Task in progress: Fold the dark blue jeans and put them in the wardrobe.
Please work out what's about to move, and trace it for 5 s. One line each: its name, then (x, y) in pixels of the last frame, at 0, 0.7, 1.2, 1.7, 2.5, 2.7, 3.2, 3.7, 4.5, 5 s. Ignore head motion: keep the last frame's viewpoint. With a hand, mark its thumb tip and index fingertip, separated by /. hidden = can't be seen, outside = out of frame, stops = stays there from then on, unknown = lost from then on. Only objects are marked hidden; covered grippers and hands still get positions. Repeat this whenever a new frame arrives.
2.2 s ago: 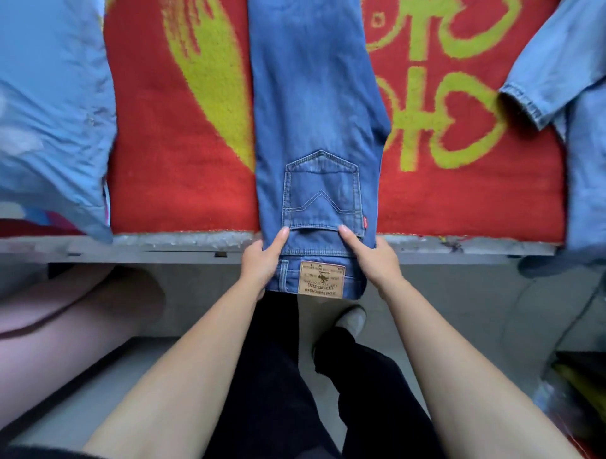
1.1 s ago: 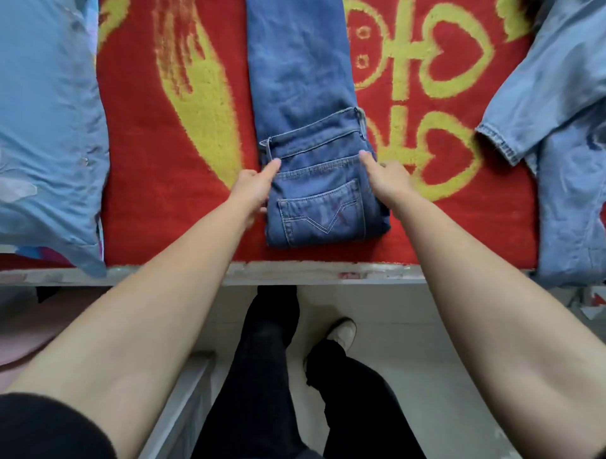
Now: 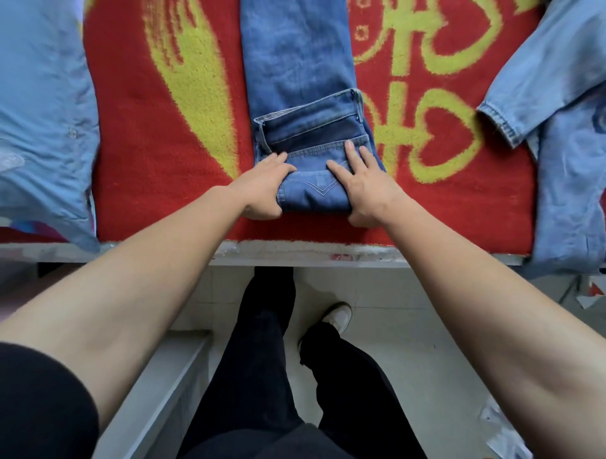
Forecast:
dark blue jeans: (308, 114) (298, 79) (296, 63) (302, 53) (302, 61) (299, 35) (302, 58) (302, 65) (304, 81) (302, 87)
left hand: (275, 209)/(291, 166) (237, 122)/(246, 109) (253, 51)/(221, 27) (259, 44)/(243, 20) outside outside (251, 103)/(268, 86) outside (281, 93)/(282, 8) (286, 70)/(264, 37)
right hand: (355, 213)/(333, 158) (343, 113)/(338, 92) (341, 38)/(367, 11) (338, 34)/(350, 23) outside outside (357, 93)/(338, 76) outside (317, 59)/(327, 22) (314, 75)/outside

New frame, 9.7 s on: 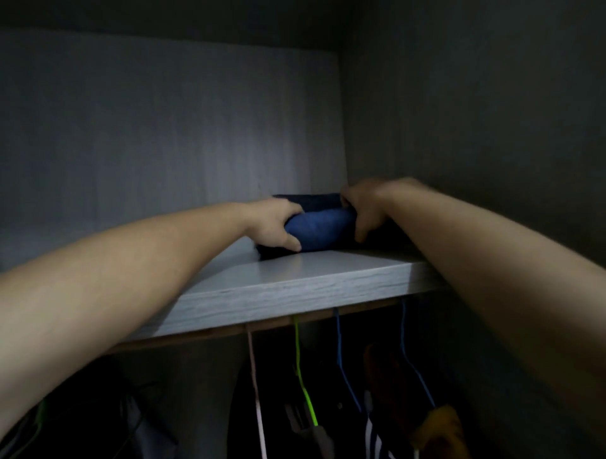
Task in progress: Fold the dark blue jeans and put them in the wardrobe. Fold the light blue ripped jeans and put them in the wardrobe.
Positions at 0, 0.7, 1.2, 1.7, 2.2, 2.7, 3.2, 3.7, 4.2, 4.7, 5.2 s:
left hand: (301, 245)/(301, 220) (265, 199)/(264, 193) (237, 241)/(187, 164) outside unknown
right hand: (357, 242)/(346, 210) (372, 210)/(367, 207) (435, 225)/(431, 174) outside unknown

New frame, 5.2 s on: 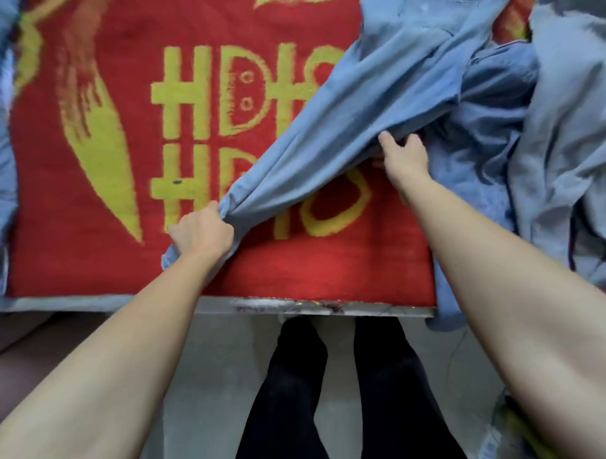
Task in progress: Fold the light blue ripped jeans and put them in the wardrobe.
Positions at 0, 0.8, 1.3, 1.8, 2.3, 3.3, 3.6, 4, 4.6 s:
light blue ripped jeans: (365, 104) (309, 225) (325, 214) (299, 242) (122, 232) hidden hidden hidden (160, 216)
left hand: (214, 227)/(217, 216) (318, 201)/(316, 174) (333, 163)/(318, 108) (291, 189)/(302, 177) outside unknown
right hand: (382, 130)/(392, 140) (400, 203)/(400, 198) (383, 201)/(377, 185) (365, 182)/(360, 202) (460, 13)/outside unknown

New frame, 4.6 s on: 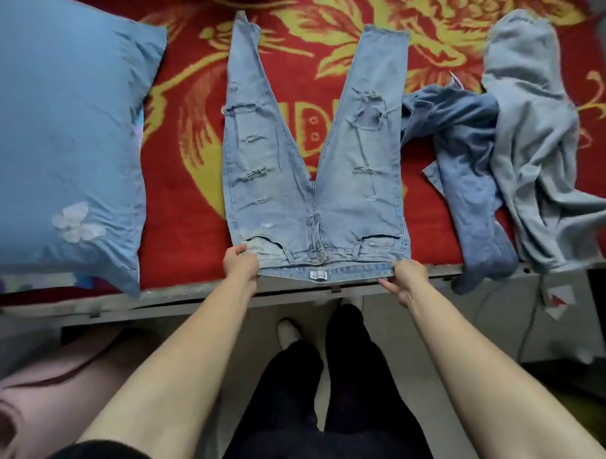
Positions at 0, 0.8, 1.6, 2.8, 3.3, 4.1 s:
light blue ripped jeans: (315, 189) (315, 212) (316, 215) (275, 215) (260, 225) (283, 178)
left hand: (250, 263)/(248, 247) (304, 280)/(301, 260) (365, 259)/(354, 260) (255, 270)/(251, 266) (242, 265)/(236, 263) (271, 160)/(273, 148)
right hand: (393, 271)/(394, 259) (361, 282)/(368, 258) (395, 204)/(399, 205) (253, 174)/(252, 177) (229, 182)/(230, 182) (321, 130)/(332, 138)

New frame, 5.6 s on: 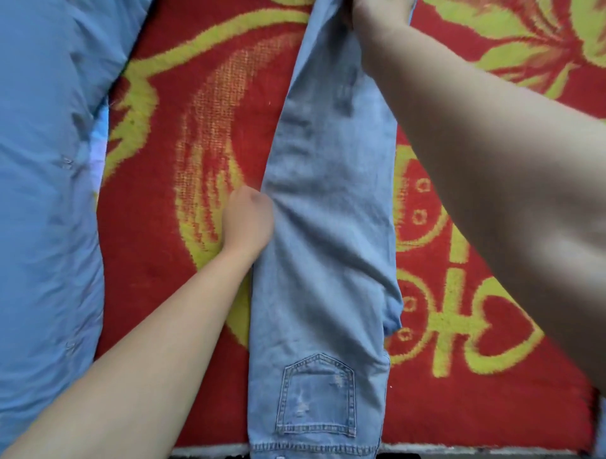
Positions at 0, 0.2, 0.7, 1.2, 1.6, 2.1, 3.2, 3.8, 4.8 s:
light blue ripped jeans: (327, 237) (327, 228) (329, 210) (330, 177) (324, 183) (317, 189) (316, 272) (321, 319) outside
left hand: (261, 196)/(262, 205) (264, 195)/(262, 203) (311, 112)/(304, 123) outside outside outside (262, 286)/(247, 255) (283, 437)/(259, 446) outside

